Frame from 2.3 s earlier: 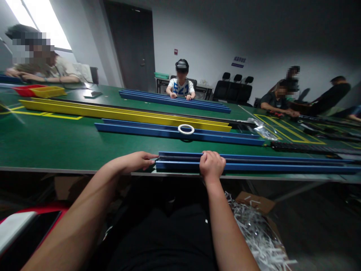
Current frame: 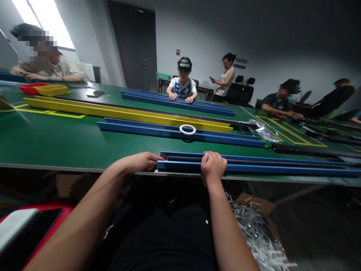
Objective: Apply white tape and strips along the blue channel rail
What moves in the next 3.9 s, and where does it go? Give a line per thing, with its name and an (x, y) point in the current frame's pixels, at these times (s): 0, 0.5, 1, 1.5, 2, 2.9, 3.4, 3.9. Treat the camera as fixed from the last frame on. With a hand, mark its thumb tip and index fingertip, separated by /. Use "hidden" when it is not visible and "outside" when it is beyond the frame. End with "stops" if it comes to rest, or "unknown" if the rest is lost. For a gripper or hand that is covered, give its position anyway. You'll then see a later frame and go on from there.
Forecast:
long blue channel rail: (261, 165) (260, 165) (265, 166) (268, 166) (272, 167) (254, 167) (242, 166) (242, 166)
white tape backing strip: hidden hidden (161, 159) (169, 157) (193, 156) (207, 159) (205, 157) (225, 154)
left hand: (156, 166)/(165, 163) (159, 161)/(162, 160) (165, 160)/(163, 161) (166, 156)/(164, 159) (195, 155)/(193, 156) (184, 165)/(177, 152) (176, 162)/(172, 149) (205, 166)/(197, 154)
right hand: (207, 155)/(205, 154) (208, 154)/(205, 155) (208, 155)/(205, 155) (207, 154)/(205, 155) (192, 159)/(188, 153) (210, 156)/(213, 160) (211, 153)/(210, 158) (219, 148)/(219, 152)

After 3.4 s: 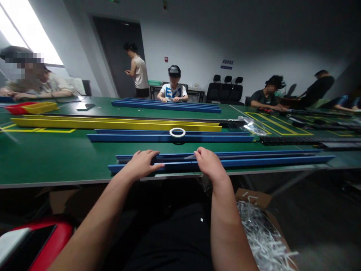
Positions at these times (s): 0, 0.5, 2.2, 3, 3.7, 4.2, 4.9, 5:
long blue channel rail: (226, 161) (226, 161) (191, 163) (164, 165) (144, 167) (122, 168) stops
white tape backing strip: (191, 157) (207, 152) (204, 149) (197, 157) (202, 155) (197, 158) (204, 150) (205, 149)
left hand: (164, 165)/(161, 153) (192, 165)/(184, 155) (187, 168)/(178, 157) (166, 169)/(162, 155) (182, 171)/(175, 158) (152, 171)/(149, 156) (191, 168)/(183, 157) (187, 170)/(179, 158)
right hand: (195, 152)/(196, 157) (201, 146)/(203, 150) (200, 146)/(200, 147) (197, 155)/(199, 158) (198, 154)/(199, 153) (201, 159)/(199, 158) (199, 148)/(201, 154) (199, 147)/(202, 150)

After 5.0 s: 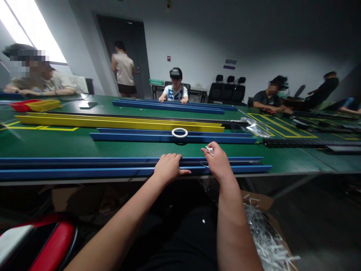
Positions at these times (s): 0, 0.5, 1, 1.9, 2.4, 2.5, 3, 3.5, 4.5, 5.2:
long blue channel rail: (124, 168) (103, 169) (104, 169) (91, 168) (89, 170) (89, 170) (93, 169) (76, 170) (85, 164) (85, 164)
white tape backing strip: (209, 151) (201, 164) (208, 154) (202, 165) (206, 156) (207, 156) (217, 152) (210, 156) (202, 162) (189, 161)
left hand: (190, 171)/(182, 159) (154, 171)/(150, 156) (186, 173)/(182, 157) (157, 172)/(154, 157) (187, 173)/(184, 156) (190, 172)/(185, 158) (184, 172)/(178, 158) (173, 172)/(168, 158) (194, 173)/(197, 168) (186, 173)/(189, 171)
right hand: (203, 149)/(206, 151) (201, 166)/(200, 166) (201, 150)/(204, 156) (202, 168)/(199, 167) (203, 155)/(206, 159) (203, 154)/(206, 158) (210, 150)/(212, 154) (217, 143)/(206, 153) (208, 144)/(205, 149) (195, 148)/(190, 153)

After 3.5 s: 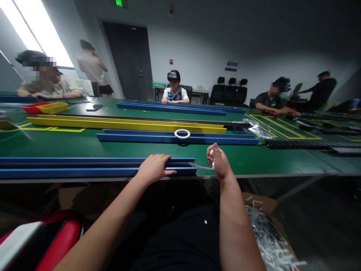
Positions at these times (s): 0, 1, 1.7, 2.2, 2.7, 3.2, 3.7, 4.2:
long blue channel rail: (86, 168) (94, 162) stops
white tape backing strip: (212, 156) (204, 162) (192, 161) (185, 163) (190, 160) (183, 158) (185, 159) (200, 152)
left hand: (176, 172)/(171, 158) (196, 173)/(200, 167) (189, 172)/(192, 170) (186, 169)/(183, 171) (189, 170)/(186, 158) (176, 165)/(181, 157) (178, 165)/(181, 158) (175, 162)/(173, 147)
right hand: (218, 143)/(209, 153) (211, 144)/(207, 150) (197, 147)/(193, 153) (182, 154)/(183, 157) (195, 150)/(193, 149) (186, 153)/(183, 153) (183, 163)/(181, 153) (206, 152)/(207, 149)

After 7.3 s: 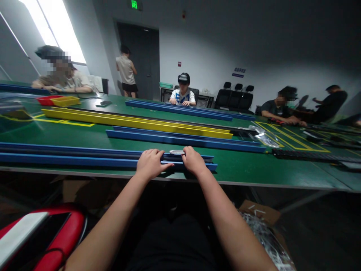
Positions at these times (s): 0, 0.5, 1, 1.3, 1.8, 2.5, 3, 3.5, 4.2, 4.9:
long blue channel rail: (100, 157) (127, 159) (129, 159) (130, 160) (155, 164) (166, 163) (176, 165) (200, 167) (212, 168) (245, 171)
white tape roll: (178, 152) (218, 157) (187, 155) (186, 152) (235, 155) (187, 155) (201, 151) (228, 155) (190, 153) (227, 156)
left hand: (173, 164)/(165, 154) (213, 171)/(203, 159) (172, 168)/(167, 154) (175, 167)/(168, 154) (223, 172)/(214, 161) (169, 167)/(164, 154) (182, 168)/(176, 155) (209, 172)/(206, 159) (169, 168)/(167, 156) (208, 171)/(207, 161)
right hand: (183, 154)/(183, 153) (222, 159)/(220, 157) (194, 157)/(193, 156) (193, 156)/(192, 156) (239, 159)/(236, 159) (192, 158)/(192, 157) (206, 157)/(205, 157) (232, 158)/(231, 158) (197, 158)/(196, 158) (232, 159)/(229, 157)

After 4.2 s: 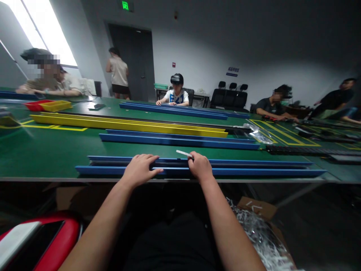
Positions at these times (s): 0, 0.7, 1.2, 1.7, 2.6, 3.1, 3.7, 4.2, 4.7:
long blue channel rail: (206, 168) (239, 169) (243, 170) (241, 170) stops
white tape roll: (184, 154) (221, 155) (193, 160) (188, 164) stops
left hand: (164, 169)/(162, 158) (203, 171)/(202, 161) (170, 165)/(172, 158) (173, 170)/(174, 159) (178, 170)/(181, 162) (179, 171)/(182, 168) (179, 171)/(180, 170) (180, 173)/(181, 171) (179, 168)/(180, 169)
right hand: (192, 158)/(191, 158) (226, 158)/(223, 156) (198, 164)/(197, 161) (193, 165)/(194, 165) (192, 167)/(192, 163) (191, 168)/(192, 162) (190, 167)/(193, 162) (191, 164)/(193, 164) (191, 165)/(193, 159)

